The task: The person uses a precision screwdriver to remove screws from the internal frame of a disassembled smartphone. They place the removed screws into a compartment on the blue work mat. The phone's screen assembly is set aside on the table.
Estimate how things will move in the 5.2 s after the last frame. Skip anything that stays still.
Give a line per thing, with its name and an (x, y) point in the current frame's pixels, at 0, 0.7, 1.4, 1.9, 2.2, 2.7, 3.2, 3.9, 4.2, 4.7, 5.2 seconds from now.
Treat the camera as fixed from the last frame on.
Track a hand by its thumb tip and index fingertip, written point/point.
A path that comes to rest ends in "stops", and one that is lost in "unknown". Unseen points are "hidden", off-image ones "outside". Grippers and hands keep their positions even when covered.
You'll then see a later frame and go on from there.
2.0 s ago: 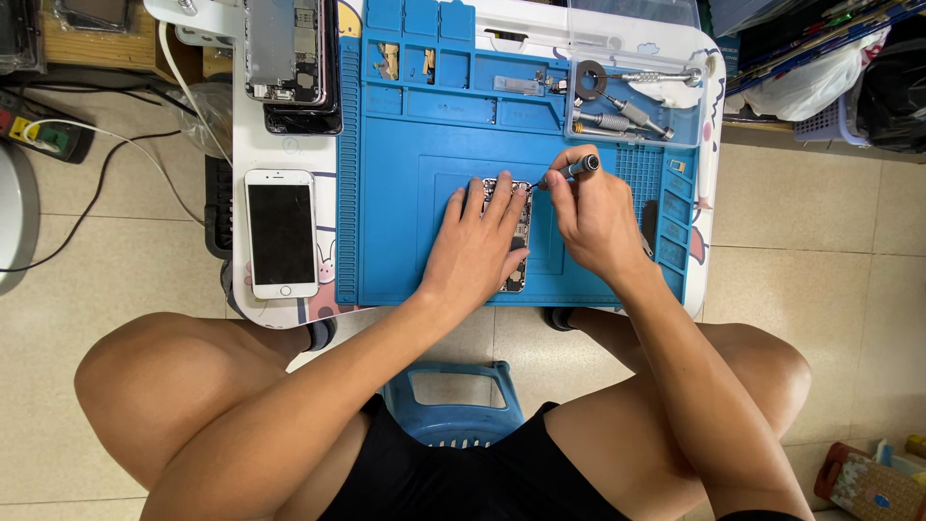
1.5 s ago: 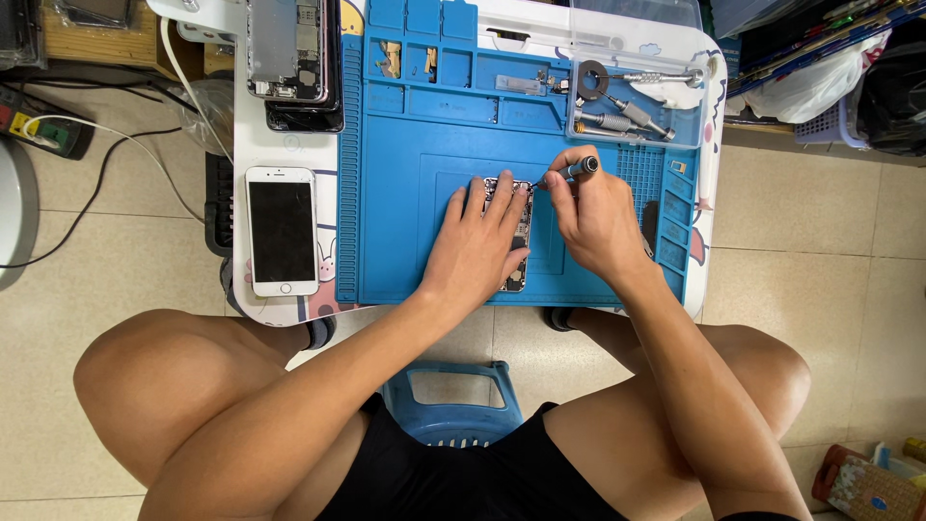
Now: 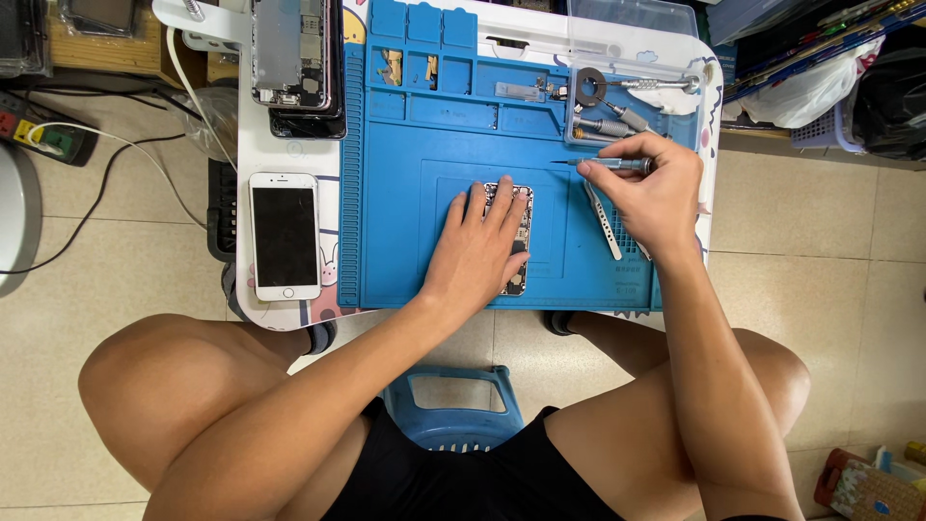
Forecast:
blue precision screwdriver: (608, 164) (585, 173) (575, 166) hidden hidden hidden (573, 176) (564, 171) (559, 172) (558, 174) (543, 179)
right hand: (582, 165)/(603, 148) (580, 166)/(573, 161) (565, 157)/(566, 157) (567, 163)/(556, 152) (568, 162)/(553, 151) (571, 165)/(558, 157) (571, 172)/(552, 161) (549, 166)/(552, 171) (545, 167)/(546, 170) (542, 173)/(546, 161) (543, 158)/(538, 157)

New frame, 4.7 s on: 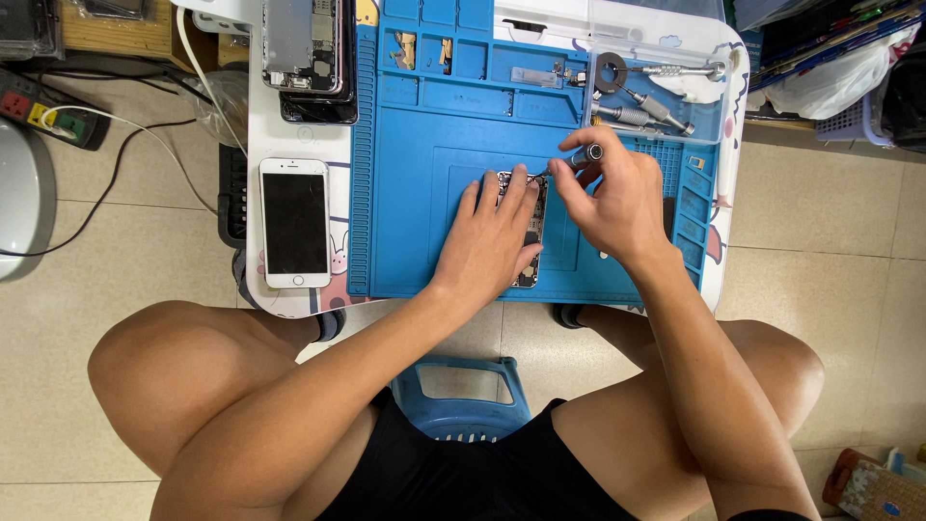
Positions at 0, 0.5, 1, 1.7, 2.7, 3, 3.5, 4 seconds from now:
blue precision screwdriver: (574, 162) (559, 167) (553, 170) (562, 171) (573, 168) (576, 168) (575, 168) (581, 175)

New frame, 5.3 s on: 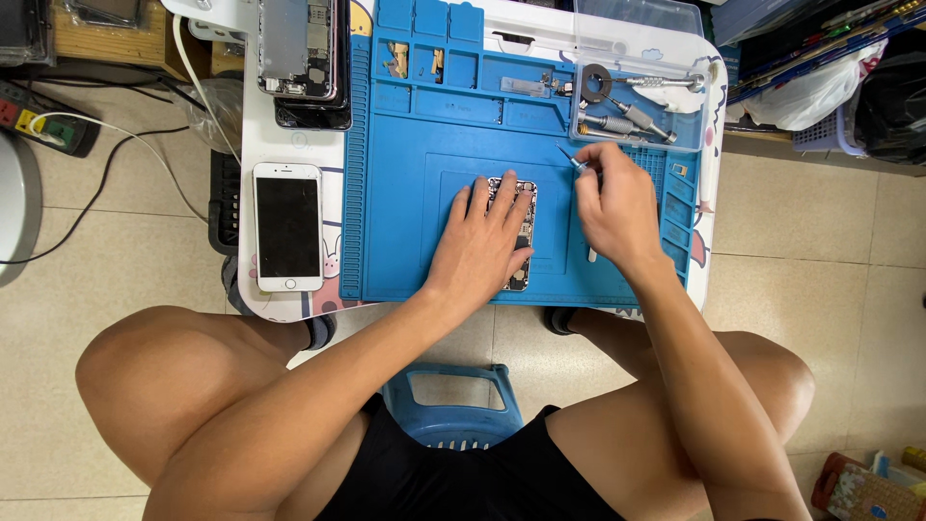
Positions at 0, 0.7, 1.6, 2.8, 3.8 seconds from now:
blue precision screwdriver: (582, 168) (569, 161) hidden (550, 191) (535, 187)
left hand: (532, 252)/(526, 197) (532, 251)/(527, 196) (531, 252)/(526, 195) (530, 253)/(515, 197) (519, 267)/(504, 199)
right hand: (592, 171)/(579, 160) (559, 154)/(557, 148) (562, 162)/(546, 146) (537, 190)/(534, 179) (536, 192)/(534, 179)

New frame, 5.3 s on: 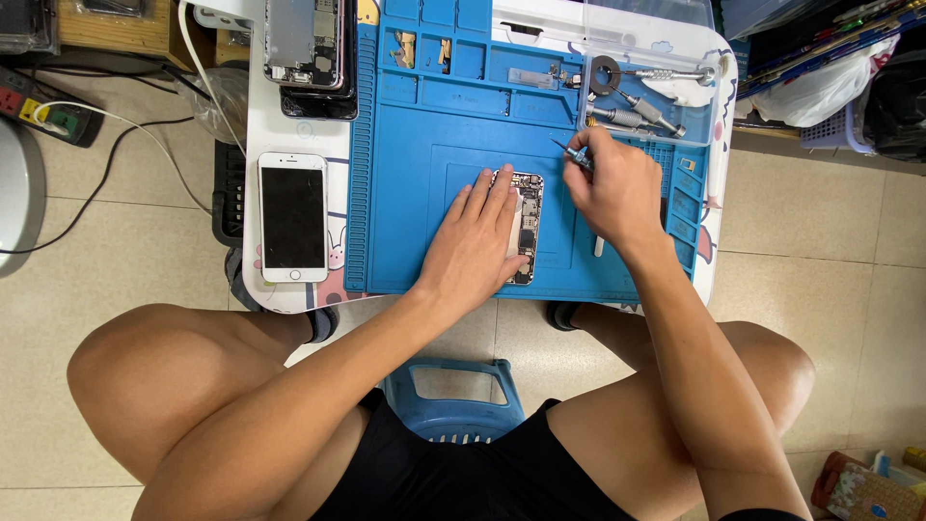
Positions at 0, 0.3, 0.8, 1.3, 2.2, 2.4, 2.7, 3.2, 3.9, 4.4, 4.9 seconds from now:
blue precision screwdriver: (582, 159) (569, 152) (573, 154) (578, 151) (572, 146) (571, 145) (570, 143) (572, 144) (572, 189) (564, 186) (549, 184)
right hand: (572, 159)/(577, 152) (568, 151)/(569, 141) (564, 154)/(567, 146) (567, 150)/(560, 141) (568, 144)/(560, 135) (568, 146)/(560, 136) (566, 145)/(559, 135) (565, 140)/(563, 135) (553, 195)/(549, 183) (545, 185)/(544, 171) (545, 183)/(544, 174)

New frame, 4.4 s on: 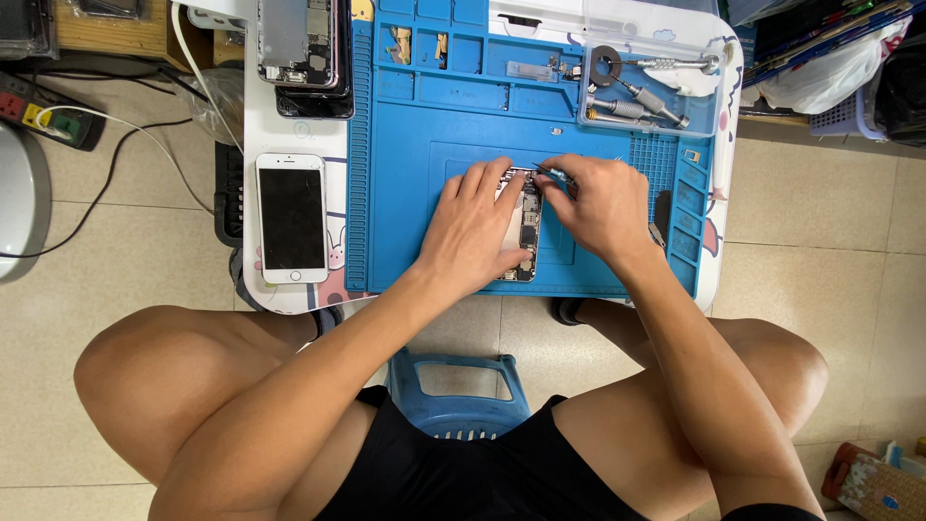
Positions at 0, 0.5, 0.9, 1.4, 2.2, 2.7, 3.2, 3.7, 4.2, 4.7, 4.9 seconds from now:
blue precision screwdriver: (563, 179) (548, 178) (536, 183) (545, 175) (540, 177) (580, 165) (593, 156) (586, 148) stops
curved metal tweezers: (600, 240) (600, 240) (600, 240) (600, 240) (600, 240) (600, 240) (597, 233) (595, 232) (588, 223) stops
small black phone camera module: hidden hidden hidden hidden hidden (549, 164) (563, 155) (560, 154) (557, 145) stops
right hand: (544, 179)/(543, 164) (543, 177)/(542, 168) (544, 190)/(548, 174) (532, 183)/(545, 171) (535, 185)/(544, 174) (565, 165)/(558, 171) (582, 157)/(574, 162) (582, 153)/(579, 161) (577, 144)/(572, 156) (582, 147)/(573, 162) (582, 148)/(575, 167)

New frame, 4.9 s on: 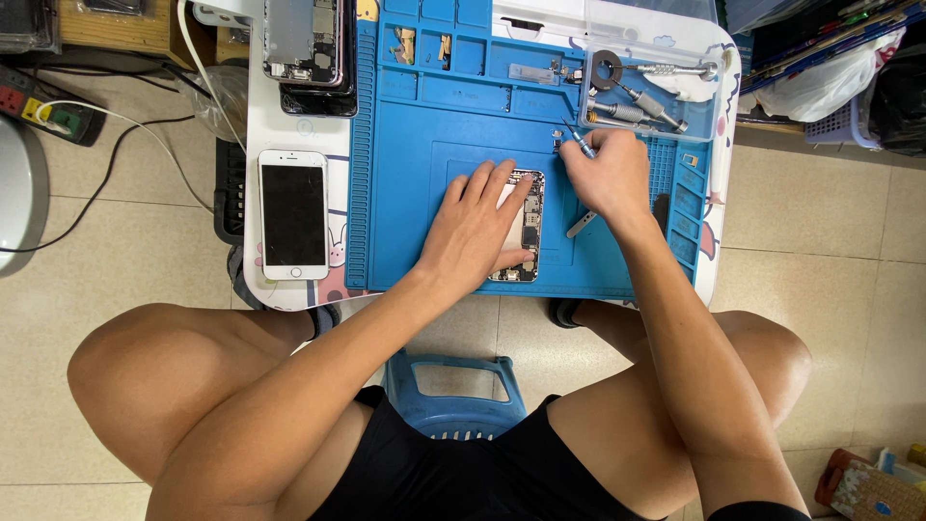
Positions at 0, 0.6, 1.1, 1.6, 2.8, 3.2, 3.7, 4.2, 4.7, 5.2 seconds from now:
blue precision screwdriver: (583, 145) (592, 150) (590, 140) (597, 168) (620, 202) (623, 196) (629, 197) (584, 165) (554, 178) (549, 178)
curved metal tweezers: (583, 223) (584, 218) (588, 215) (611, 199) (594, 223) (604, 219) (596, 218) (609, 200) (626, 178) (626, 178)
left hand: (531, 258)/(528, 183) (532, 259)/(528, 184) (531, 258)/(528, 186) (536, 265)/(528, 198) (531, 271)/(521, 194) (531, 268)/(521, 195) (531, 276)/(514, 199) (525, 276)/(505, 207) (517, 275)/(503, 203) (518, 275)/(502, 202)
right hand: (582, 150)/(575, 168) (575, 148)/(568, 175) (594, 155)/(592, 134) (558, 212)/(590, 145) (632, 220)/(601, 206) (633, 206)/(614, 209) (594, 181)/(592, 165) (567, 150)/(567, 163) (533, 172)/(540, 181) (530, 175)/(538, 182)

